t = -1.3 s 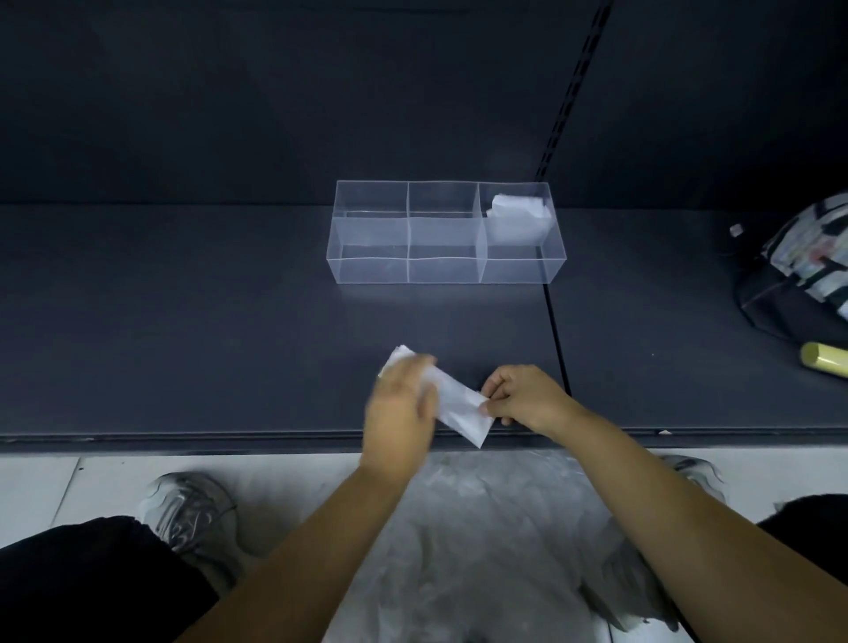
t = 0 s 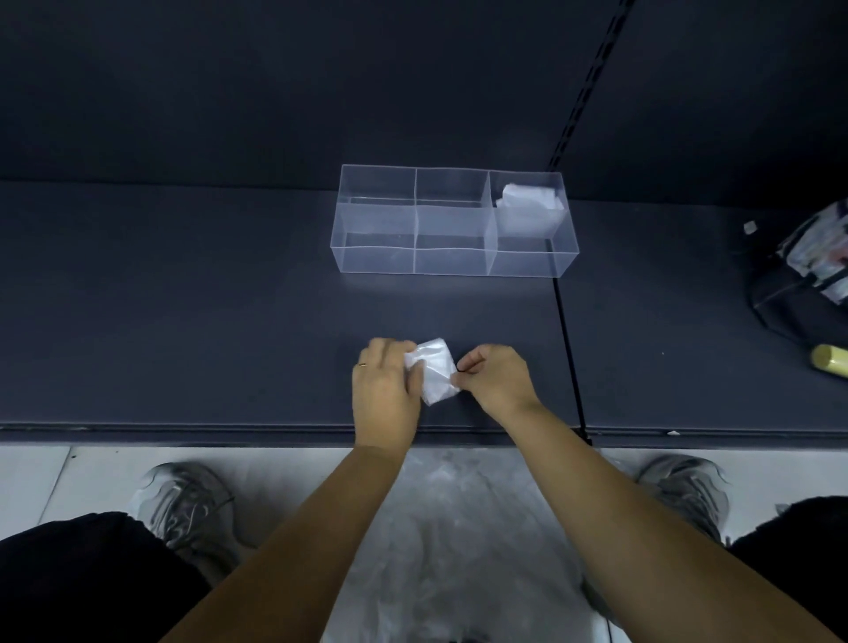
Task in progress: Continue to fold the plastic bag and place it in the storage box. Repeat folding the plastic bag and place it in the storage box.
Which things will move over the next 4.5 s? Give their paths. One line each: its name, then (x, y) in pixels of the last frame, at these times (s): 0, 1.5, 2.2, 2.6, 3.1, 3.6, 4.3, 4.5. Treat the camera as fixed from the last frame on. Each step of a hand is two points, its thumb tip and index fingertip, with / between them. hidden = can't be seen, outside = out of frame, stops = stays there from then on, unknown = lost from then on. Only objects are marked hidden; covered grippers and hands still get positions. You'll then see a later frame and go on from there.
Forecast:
translucent plastic bag: (432, 370) (488, 297) (526, 200) (518, 205) (529, 215) stops
translucent plastic bag: hidden hidden hidden hidden hidden (412, 534) (483, 485) (493, 452)
left hand: (415, 363)/(411, 344) (484, 273)/(485, 277) (480, 278)/(465, 230) (475, 270)/(461, 227) (387, 415)/(360, 370) (388, 425)/(362, 372) (465, 420)/(471, 399) (483, 431)/(495, 403)
right hand: (452, 379)/(458, 372) (499, 294)/(494, 290) (545, 196)/(550, 188) (520, 204)/(528, 199) (418, 510)/(435, 502) (416, 497)/(429, 516) (565, 398)/(540, 423) (557, 441)/(541, 365)

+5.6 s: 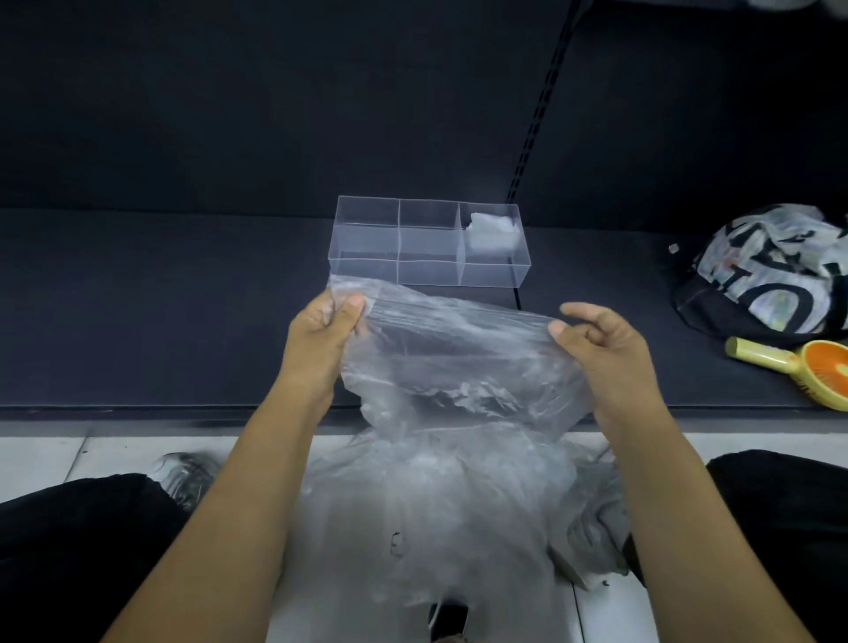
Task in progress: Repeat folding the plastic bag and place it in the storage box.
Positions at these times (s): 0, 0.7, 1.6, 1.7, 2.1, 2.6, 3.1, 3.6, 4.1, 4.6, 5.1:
translucent plastic bag: (457, 361) (463, 391) (391, 381) (386, 386) (369, 385) (360, 384) (381, 359) (380, 364) (410, 359) (430, 357) (428, 360)
left hand: (362, 296)/(363, 324) (374, 396)/(382, 374) (331, 316)/(333, 322) (323, 324)/(323, 330) (310, 331)/(311, 339) (303, 325)/(302, 334) (318, 306)/(322, 317) (333, 409)/(330, 419) (348, 400)/(346, 411) (352, 392)/(355, 408) (370, 411)/(372, 420)
right hand: (548, 325)/(557, 310) (517, 339)/(530, 337) (539, 309)/(524, 326) (517, 308)/(489, 326) (453, 331)/(437, 326) (474, 328)/(475, 353) (517, 304)/(516, 304) (457, 414)/(459, 418) (529, 384)/(540, 379) (561, 369)/(551, 376) (565, 381)/(564, 375)

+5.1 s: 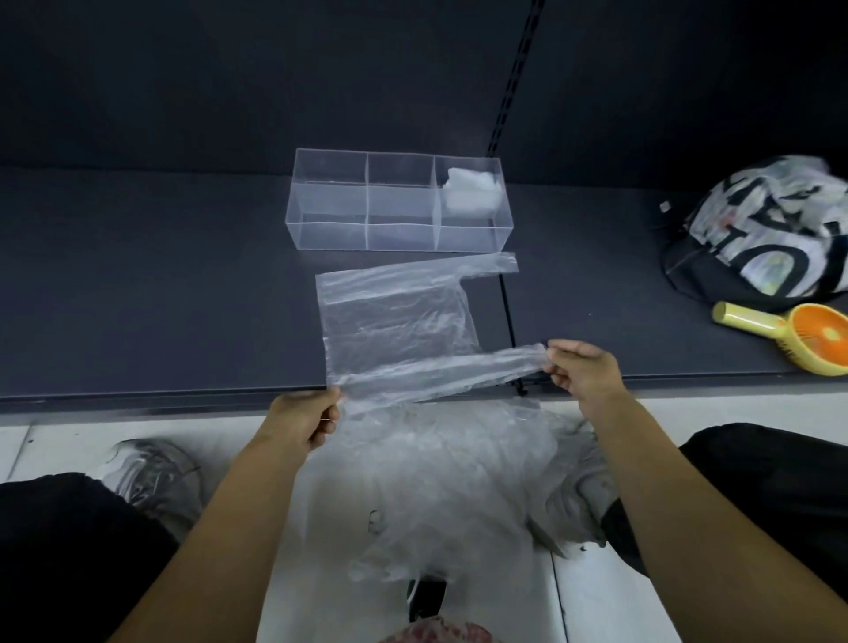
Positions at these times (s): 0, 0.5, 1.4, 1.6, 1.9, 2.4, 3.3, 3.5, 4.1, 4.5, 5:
translucent plastic bag: (401, 334) (398, 329) (385, 326) (381, 331) (402, 331) (384, 326) (369, 306) (371, 308) (371, 300) (367, 308) (376, 302)
left hand: (339, 392)/(340, 401) (326, 375)/(319, 406) (360, 308)/(342, 273) (353, 306)/(336, 269) (360, 316)/(345, 280) (332, 391)/(344, 395) (303, 272)/(294, 283) (305, 273)/(298, 283) (368, 328)/(357, 285) (321, 324)/(297, 281) (391, 356)/(374, 304)
right hand: (548, 353)/(546, 347) (557, 354)/(563, 345) (386, 301)/(401, 266) (369, 299)/(386, 265) (484, 301)/(505, 272) (397, 407)/(399, 384) (494, 278)/(494, 294) (493, 279)/(494, 291) (350, 293)/(354, 266) (416, 297)/(433, 262) (435, 332)/(435, 338)

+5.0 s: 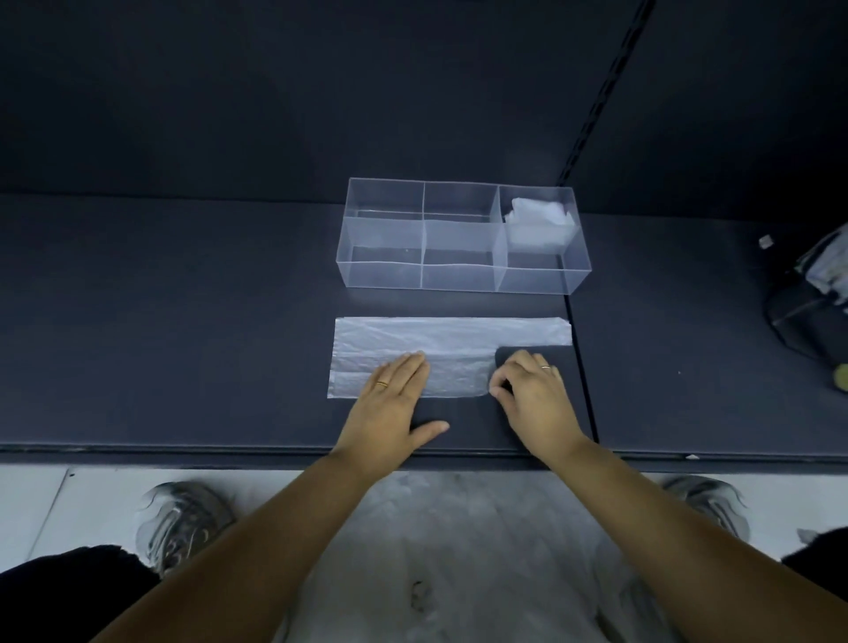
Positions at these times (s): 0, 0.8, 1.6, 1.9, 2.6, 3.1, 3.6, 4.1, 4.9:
translucent plastic bag: (431, 351) (453, 366) (443, 359) (457, 361) (473, 383) (454, 407) (432, 398) (449, 402) (425, 388)
left hand: (447, 417)/(429, 354) (395, 378)/(393, 384) (441, 408)/(414, 358) (448, 408)/(417, 355) (434, 422)/(419, 362) (580, 443)/(513, 376) (509, 467)/(545, 448) (464, 368)/(460, 366) (457, 433)/(447, 397)
right hand: (497, 387)/(497, 395) (503, 364)/(516, 384) (437, 366)/(430, 333) (487, 370)/(500, 325) (569, 399)/(576, 399) (576, 443)/(571, 430) (510, 445)/(447, 386) (473, 446)/(478, 442) (461, 429)/(483, 439)

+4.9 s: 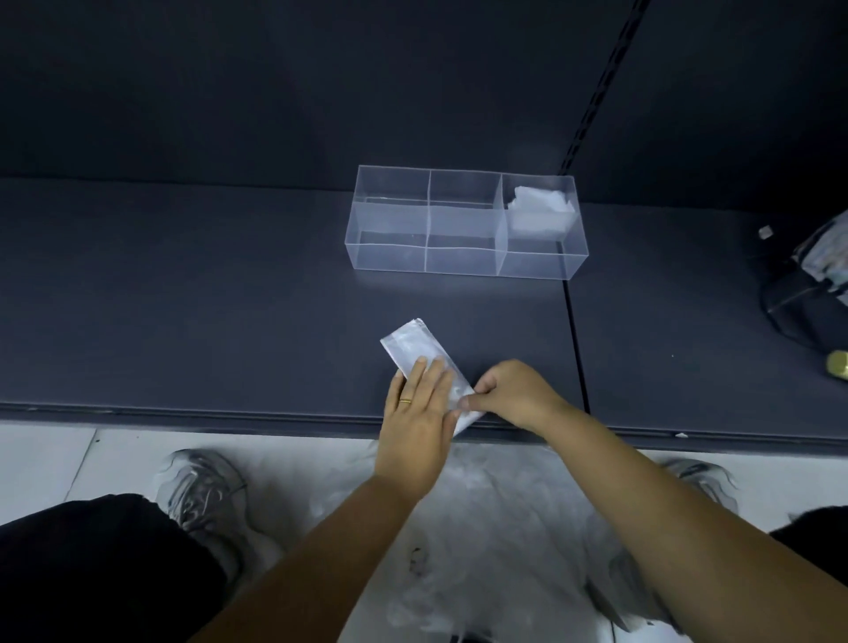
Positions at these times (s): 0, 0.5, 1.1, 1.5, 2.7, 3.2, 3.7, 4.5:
translucent plastic bag: (427, 363) (431, 368) (430, 356) (433, 356) (421, 361) (438, 352) (532, 193) (530, 211)
left hand: (455, 404)/(447, 372) (463, 436)/(443, 373) (428, 372)/(426, 396) (423, 367)/(410, 334) (439, 382)/(404, 324) (465, 354)/(424, 291) (471, 210)/(472, 207) (481, 295)/(460, 258)
right hand: (459, 402)/(481, 412) (460, 393)/(463, 404) (448, 370)/(451, 372) (443, 355)/(446, 361) (444, 367)/(451, 367) (453, 347)/(457, 327) (548, 190)/(553, 194) (527, 210)/(552, 208)

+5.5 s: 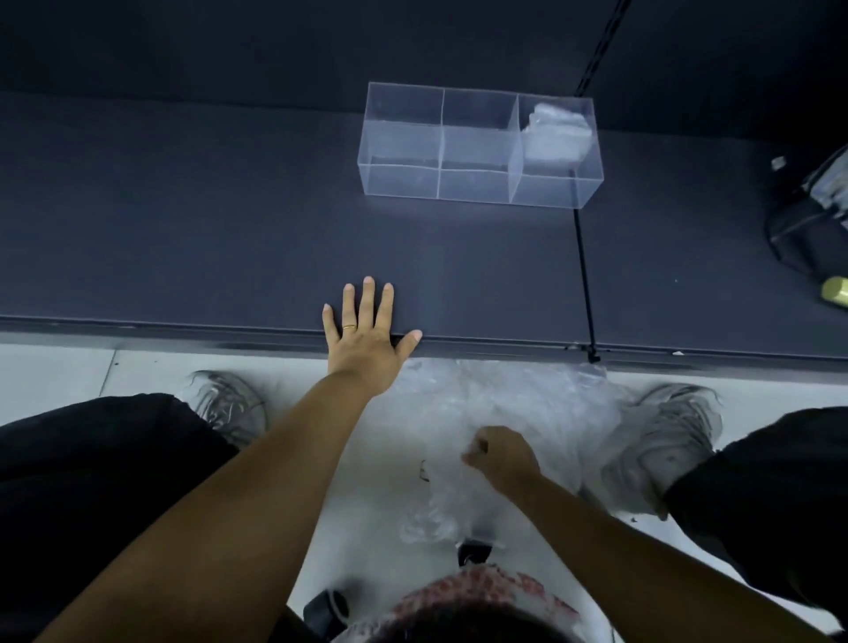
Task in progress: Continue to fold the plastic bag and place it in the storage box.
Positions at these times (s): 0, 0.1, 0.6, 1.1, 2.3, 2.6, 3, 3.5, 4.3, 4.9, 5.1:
translucent plastic bag: (470, 464) (469, 451) (534, 324) (503, 277) (486, 300) (499, 286) (512, 281) (426, 282) (428, 253) (422, 241) (428, 246)
left hand: (415, 329)/(384, 283) (415, 329)/(385, 284) (508, 316)/(513, 299) (388, 213)/(391, 233) (434, 246)/(439, 241) (416, 233)/(423, 235) (537, 217)/(514, 222) (378, 193)/(385, 206) (371, 175)/(378, 188) (384, 298)/(384, 307) (364, 292)/(363, 299)
right hand: (464, 451)/(479, 456) (457, 432)/(488, 436) (581, 208)/(565, 246) (639, 205)/(621, 219) (538, 280)/(540, 283) (595, 233)/(600, 255) (553, 209)/(555, 220) (565, 290)/(564, 290) (623, 183)/(627, 175) (477, 307)/(492, 306) (564, 277)/(576, 295)

